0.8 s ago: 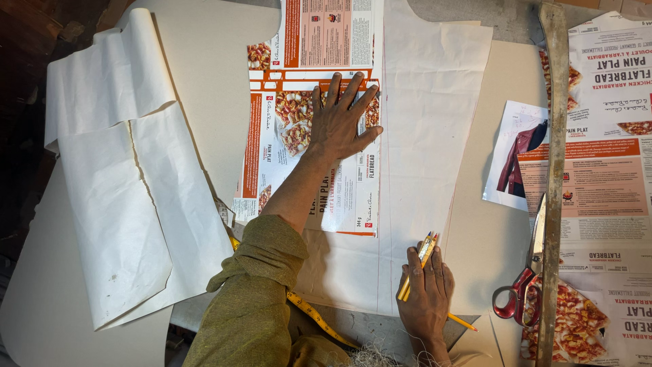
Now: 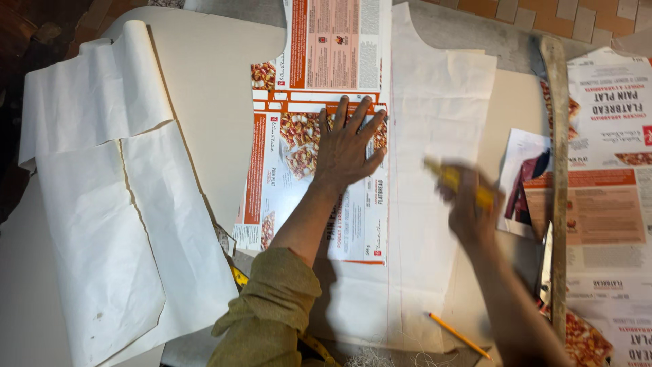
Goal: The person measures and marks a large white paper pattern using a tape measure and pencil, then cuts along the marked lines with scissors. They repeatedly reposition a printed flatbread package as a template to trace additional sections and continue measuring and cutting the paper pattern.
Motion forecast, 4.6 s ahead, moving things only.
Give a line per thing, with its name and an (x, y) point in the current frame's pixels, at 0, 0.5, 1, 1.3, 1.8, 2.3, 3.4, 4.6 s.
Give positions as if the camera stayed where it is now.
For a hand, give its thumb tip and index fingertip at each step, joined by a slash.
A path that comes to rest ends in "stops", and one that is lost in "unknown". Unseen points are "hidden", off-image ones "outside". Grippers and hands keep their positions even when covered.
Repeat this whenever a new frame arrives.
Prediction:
cut flatbread package template: (318, 138) (318, 138) (318, 138) (318, 138) (320, 113) (468, 89) (546, 162) (546, 162)
bunch of yellow pencils: (461, 181) (435, 29) (425, 99) (458, 216) (467, 301) (449, 298) (617, 351) outside
single yellow pencil: (458, 335) (458, 335) (458, 335) (458, 335) (448, 277) (434, 274) (622, 345) (622, 345)
yellow tape measure: (318, 349) (318, 349) (318, 349) (318, 349) (318, 349) (318, 349) (368, 343) (410, 331)
left hand: (384, 149)/(381, 110) (400, 165)/(398, 120) (401, 164)/(395, 114) (392, 141)/(386, 114) (345, 206)/(358, 160) (446, 172)/(472, 143) (360, 306)/(365, 297) (298, 286)/(298, 281)
right hand: (469, 169)/(446, 166) (438, 17)/(429, 18) (420, 88)/(417, 89) (495, 211)/(467, 201) (463, 295)/(463, 276) (439, 285)/(448, 277) (599, 342)/(615, 345) (596, 332)/(589, 326)

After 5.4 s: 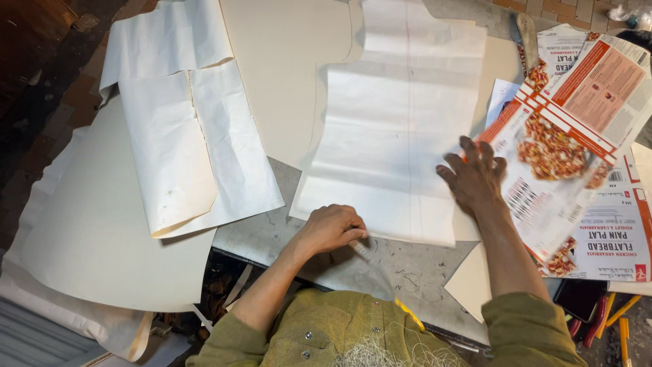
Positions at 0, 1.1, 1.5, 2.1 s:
cut flatbread package template: (555, 145) (576, 160) stops
yellow tape measure: (392, 294) (428, 241) (430, 272) (449, 139)
left hand: (363, 234)/(360, 235) (344, 209)/(343, 207) (413, 246)/(406, 241) (377, 113)/(386, 103)
right hand: (439, 171)/(447, 162) (524, 278)/(510, 278) (456, 237)/(419, 228) (525, 170)/(519, 172)

